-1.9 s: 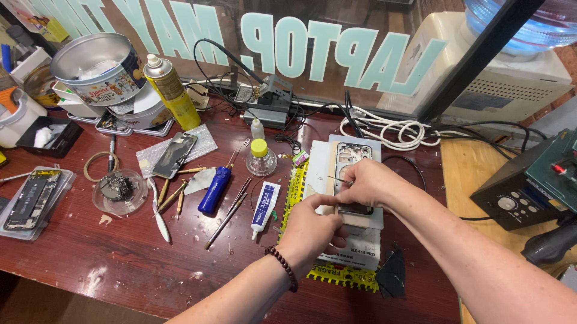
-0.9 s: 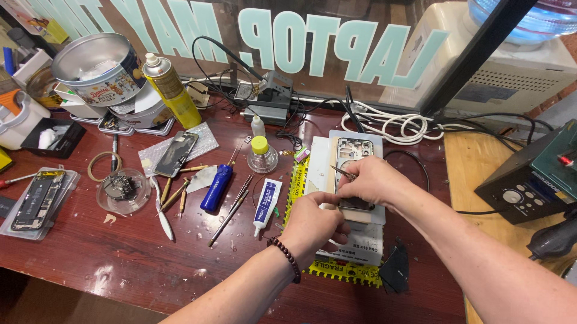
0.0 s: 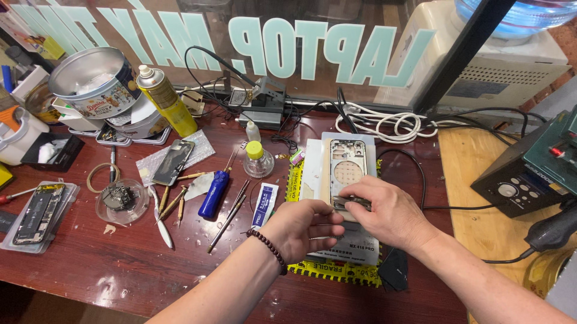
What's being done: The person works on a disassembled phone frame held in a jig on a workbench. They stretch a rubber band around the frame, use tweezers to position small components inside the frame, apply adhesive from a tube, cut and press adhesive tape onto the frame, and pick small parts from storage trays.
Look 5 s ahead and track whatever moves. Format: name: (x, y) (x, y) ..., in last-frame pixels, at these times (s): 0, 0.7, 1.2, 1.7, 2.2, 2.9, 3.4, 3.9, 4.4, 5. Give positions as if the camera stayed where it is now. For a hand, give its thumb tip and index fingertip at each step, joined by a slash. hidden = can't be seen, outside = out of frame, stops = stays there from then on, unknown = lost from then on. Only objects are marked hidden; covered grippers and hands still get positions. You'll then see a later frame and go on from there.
metal tweezers: (352, 201) (352, 199) (346, 200) (344, 200) (345, 198) (344, 199) (346, 198) (349, 196) (339, 195) (335, 195)
left hand: (327, 208)/(333, 211) (321, 196)/(325, 201) (318, 188)/(322, 194) (316, 183)/(320, 189) (320, 178)/(324, 184) (314, 180)/(319, 184) (314, 179)/(320, 184) (311, 176)/(316, 179) (313, 178)/(319, 181) (303, 169)/(309, 170)
right hand: (350, 205)/(344, 195) (350, 205)/(344, 193) (343, 207)/(337, 197) (343, 206)/(337, 196) (341, 204)/(336, 195) (341, 202)/(337, 196) (344, 204)/(339, 193) (345, 205)/(342, 192) (335, 201)/(329, 189) (333, 208)/(331, 184)

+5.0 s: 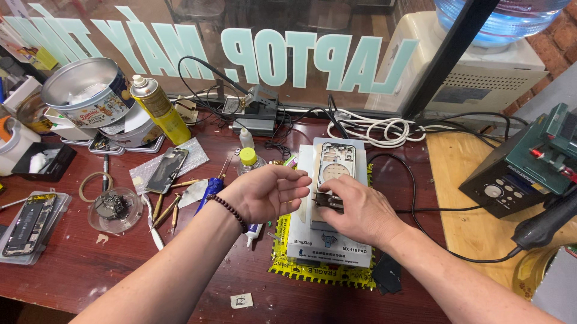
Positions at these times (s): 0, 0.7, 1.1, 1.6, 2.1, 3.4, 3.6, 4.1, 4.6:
metal tweezers: (328, 200) (399, 174) (398, 184) (373, 190) (349, 187) hidden hidden (349, 149) (342, 144)
small thin phone component: hidden hidden hidden hidden hidden hidden hidden (236, 151) (269, 146)
left hand: (296, 175)/(303, 175) (304, 174)/(312, 171) (324, 201)/(328, 188) (335, 211)/(339, 211) (322, 204)/(323, 210) (225, 160)/(222, 167) (218, 162)/(219, 159) (230, 149)/(230, 150) (258, 139)/(262, 139)
right hand: (327, 213)/(324, 189) (383, 179)/(381, 181) (387, 193)/(383, 194) (356, 202)/(352, 200) (338, 199)/(334, 192) (358, 152)/(352, 162) (379, 158)/(369, 169) (351, 152)/(340, 162) (317, 149)/(320, 156)

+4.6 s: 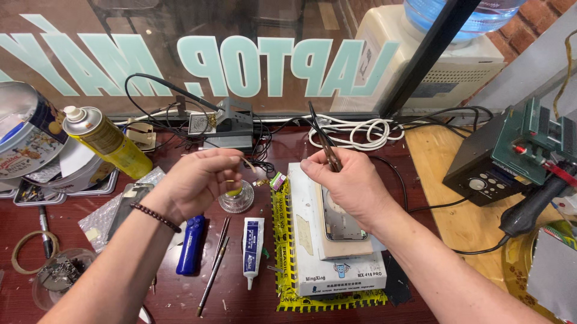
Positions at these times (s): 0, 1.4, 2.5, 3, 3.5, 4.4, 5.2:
metal tweezers: (330, 155) (379, 164) (380, 149) (355, 158) (323, 170) (317, 174) (312, 169)
silver phone frame: (343, 209) (343, 209) (343, 209) (336, 202) (337, 202) (324, 203) (320, 202)
left hand: (234, 157)/(238, 156) (274, 181)/(275, 185) (300, 167)/(297, 164) (299, 168)/(304, 162) (296, 165)/(295, 167) (293, 162)/(291, 165) (297, 161)/(297, 163)
right hand: (304, 164)/(307, 168) (362, 166)/(364, 181) (369, 166)/(379, 161) (376, 157)/(376, 164) (318, 174)/(316, 168) (314, 179)/(309, 165) (311, 172)/(310, 164)

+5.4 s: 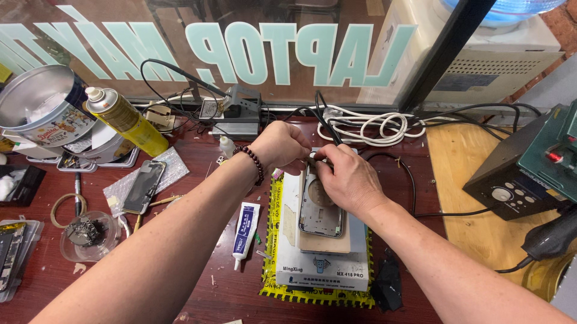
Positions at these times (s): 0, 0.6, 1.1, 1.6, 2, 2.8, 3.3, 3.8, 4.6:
metal tweezers: (321, 162) (324, 151) (349, 142) (350, 157) (314, 162) (334, 146) (328, 149) (344, 135) (339, 145)
left hand: (309, 151)/(309, 153) (285, 141)/(286, 139) (265, 174)/(259, 156) (278, 167)/(277, 160) (309, 179)/(300, 176) (313, 181)/(307, 182) (313, 181)/(306, 183) (312, 180)/(306, 182) (320, 161)/(322, 150)
right hand: (320, 165)/(320, 156) (318, 154)/(322, 147) (337, 146)/(337, 153) (337, 163)/(341, 161) (313, 171)/(317, 166) (323, 150)/(329, 155) (315, 161)/(326, 151) (328, 149)/(324, 143) (330, 156)/(327, 155)

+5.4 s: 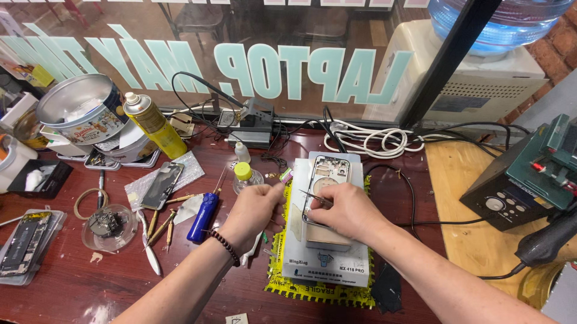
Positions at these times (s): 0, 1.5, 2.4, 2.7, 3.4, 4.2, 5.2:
metal tweezers: (316, 198) (321, 176) (292, 177) (264, 174) (169, 183) (154, 162) (6, 136)
left hand: (282, 188)/(282, 204) (306, 216)/(305, 221) (278, 180)/(286, 186) (245, 186)/(245, 189) (152, 193)/(157, 186) (117, 183)/(122, 186) (6, 149)/(14, 157)
right hand: (310, 215)/(316, 210) (318, 184)/(321, 188) (284, 184)/(289, 179) (249, 190)/(264, 182) (159, 194)/(159, 197) (144, 175)/(146, 171) outside/(8, 138)

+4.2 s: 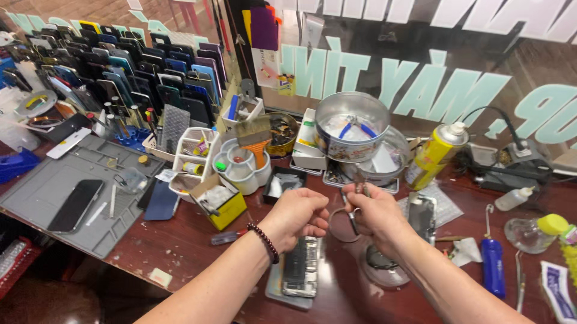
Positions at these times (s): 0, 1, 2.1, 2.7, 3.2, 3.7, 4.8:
metal tweezers: (362, 184) (223, 135) (177, 122) (244, 105) (362, 183) (491, 267) outside
roll of adhesive tape with yellow core: (36, 103) (36, 103) (49, 103) (59, 47) (263, 187) (483, 257) outside
left hand: (323, 201)/(322, 204) (218, 148)/(221, 156) (87, 118)/(74, 118) (150, 107)/(179, 106) (295, 180)/(326, 192) (401, 206)/(393, 179) (542, 254)/(530, 213)
right hand: (351, 196)/(346, 192) (215, 136)/(219, 137) (168, 133)/(168, 130) (227, 106)/(228, 109) (345, 182)/(352, 169) (453, 243)/(475, 251) (558, 236)/(562, 226)

